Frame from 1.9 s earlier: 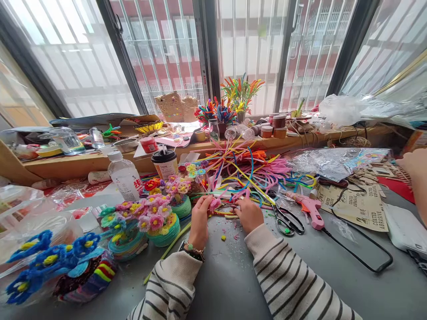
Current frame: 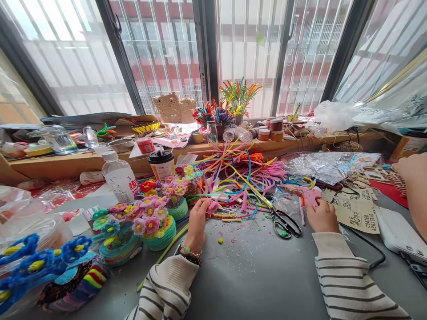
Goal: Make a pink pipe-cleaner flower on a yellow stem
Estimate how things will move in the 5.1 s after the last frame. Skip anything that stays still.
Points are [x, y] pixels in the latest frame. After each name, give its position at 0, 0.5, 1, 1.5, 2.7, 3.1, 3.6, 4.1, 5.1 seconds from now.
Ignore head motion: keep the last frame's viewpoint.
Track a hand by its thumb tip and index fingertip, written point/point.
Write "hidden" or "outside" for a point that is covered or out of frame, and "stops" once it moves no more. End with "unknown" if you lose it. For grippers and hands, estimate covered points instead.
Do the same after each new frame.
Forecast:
pink pipe-cleaner flower: [212, 206] [219, 201] [225, 203] [228, 205] stops
pink hot glue gun: [310, 196] [273, 187] [270, 193] [266, 195] stops
left hand: [212, 201]/[213, 202] [215, 200]/[214, 199] [220, 204]/[223, 200] [223, 206]/[224, 204] stops
right hand: [306, 202]/[314, 200] [267, 196]/[275, 196] [264, 204]/[274, 199] [263, 206]/[271, 203] [266, 207]/[270, 203] stops

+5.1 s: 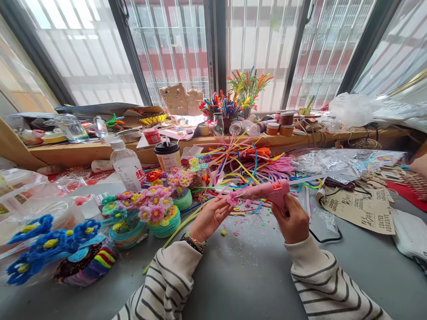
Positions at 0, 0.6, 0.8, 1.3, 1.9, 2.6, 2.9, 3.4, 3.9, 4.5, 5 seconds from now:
pink hot glue gun: [272, 191] [272, 190] [272, 192] [272, 190] [273, 192] [270, 194] [270, 194] [282, 185] [291, 186] [290, 185] [296, 194]
right hand: [274, 203]/[276, 198] [274, 203]/[276, 198] [273, 203]/[275, 199] [275, 203]/[276, 200] [274, 204]/[276, 200] [272, 205]/[276, 190] [272, 205]/[276, 189] [278, 197]/[288, 187] [294, 191]/[291, 194] [294, 201]/[287, 190] [300, 201]/[300, 202]

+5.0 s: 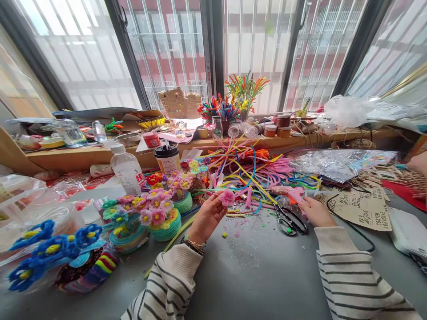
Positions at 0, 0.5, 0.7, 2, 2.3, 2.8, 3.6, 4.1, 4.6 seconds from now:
pink pipe-cleaner flower: [227, 197] [228, 200] [231, 201] [230, 197] [232, 198] [233, 200] [236, 203] stops
small yellow pom-pom: [224, 235] [224, 235] [224, 235] [244, 198] [244, 199] [244, 202] [242, 204] stops
left hand: [222, 197]/[223, 192] [223, 198]/[224, 193] [224, 199]/[226, 194] [224, 198]/[228, 195] [225, 200]/[228, 198] [227, 200]/[229, 199] [231, 202]/[233, 201] stops
right hand: [299, 201]/[298, 202] [230, 227]/[227, 228] [226, 235]/[225, 235] [248, 202]/[247, 199] [249, 203]/[246, 201] [248, 206]/[246, 204] [246, 207]/[250, 197] [245, 208]/[247, 199] [246, 208]/[245, 201]

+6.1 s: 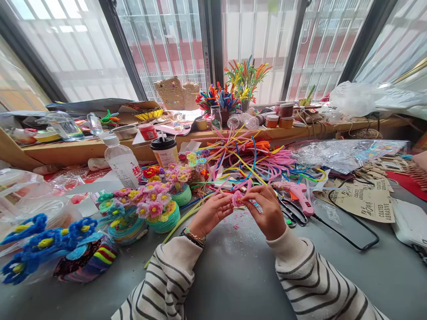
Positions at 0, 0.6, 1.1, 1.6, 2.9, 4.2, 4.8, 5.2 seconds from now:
pink pipe-cleaner flower: [238, 199] [238, 200] [238, 198] [238, 199] [236, 203] [237, 203] [231, 197] [227, 191]
small yellow pom-pom: [240, 199] [240, 199] [241, 199] hidden hidden hidden [232, 197] [227, 191]
left hand: [232, 198]/[234, 197] [233, 198]/[233, 199] [233, 197]/[232, 198] [232, 198]/[233, 198] [233, 200]/[232, 200] [233, 200]/[232, 201] [226, 195]/[228, 191] [220, 188]/[223, 188]
right hand: [247, 200]/[243, 199] [247, 201]/[242, 201] [248, 199]/[243, 197] [246, 200]/[243, 198] [244, 203]/[239, 203] [245, 203]/[239, 204] [256, 192]/[252, 189] [249, 185]/[245, 179]

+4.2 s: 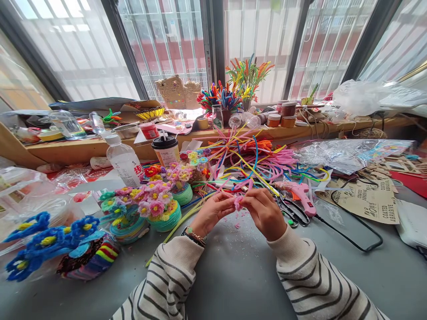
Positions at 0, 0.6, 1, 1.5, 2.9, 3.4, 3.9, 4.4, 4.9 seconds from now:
pink pipe-cleaner flower: [238, 203] [233, 196] [228, 190] [224, 195] [224, 191] [224, 190] [229, 199] [238, 216] [228, 192]
small yellow pom-pom: hidden [233, 196] [229, 190] [224, 196] hidden [225, 191] hidden hidden hidden
olive floral tape roll: hidden hidden hidden hidden hidden [255, 186] [257, 190] [261, 195] [256, 186]
left hand: [234, 199]/[233, 200] [228, 194]/[229, 190] [221, 187]/[225, 187] [217, 184]/[222, 187] [217, 185]/[221, 185] [219, 187]/[222, 185] [229, 192]/[231, 190] [244, 211]/[248, 211] [226, 191]/[228, 188]
right hand: [246, 202]/[240, 203] [258, 191]/[254, 189] [250, 184]/[247, 179] [244, 183]/[248, 186] [246, 187]/[247, 187] [261, 178]/[258, 176] [250, 191]/[252, 192] [248, 194]/[250, 197] [256, 186]/[248, 189]

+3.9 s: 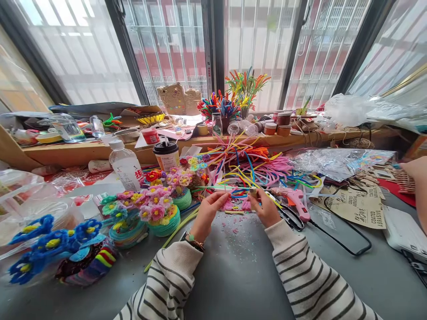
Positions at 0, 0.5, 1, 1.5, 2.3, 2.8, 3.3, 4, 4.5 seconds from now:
pink pipe-cleaner flower: [228, 204] [237, 221] [227, 197] [225, 192] stops
olive floral tape roll: [255, 196] [259, 200] [254, 192] [239, 204] [235, 206] hidden hidden hidden hidden
left hand: [228, 197]/[230, 195] [243, 215]/[246, 215] [226, 196]/[228, 193] [220, 192]/[220, 189] stops
right hand: [249, 197]/[250, 198] [246, 199]/[248, 202] [254, 192]/[247, 194] [241, 193]/[242, 218] [238, 191]/[240, 213] stops

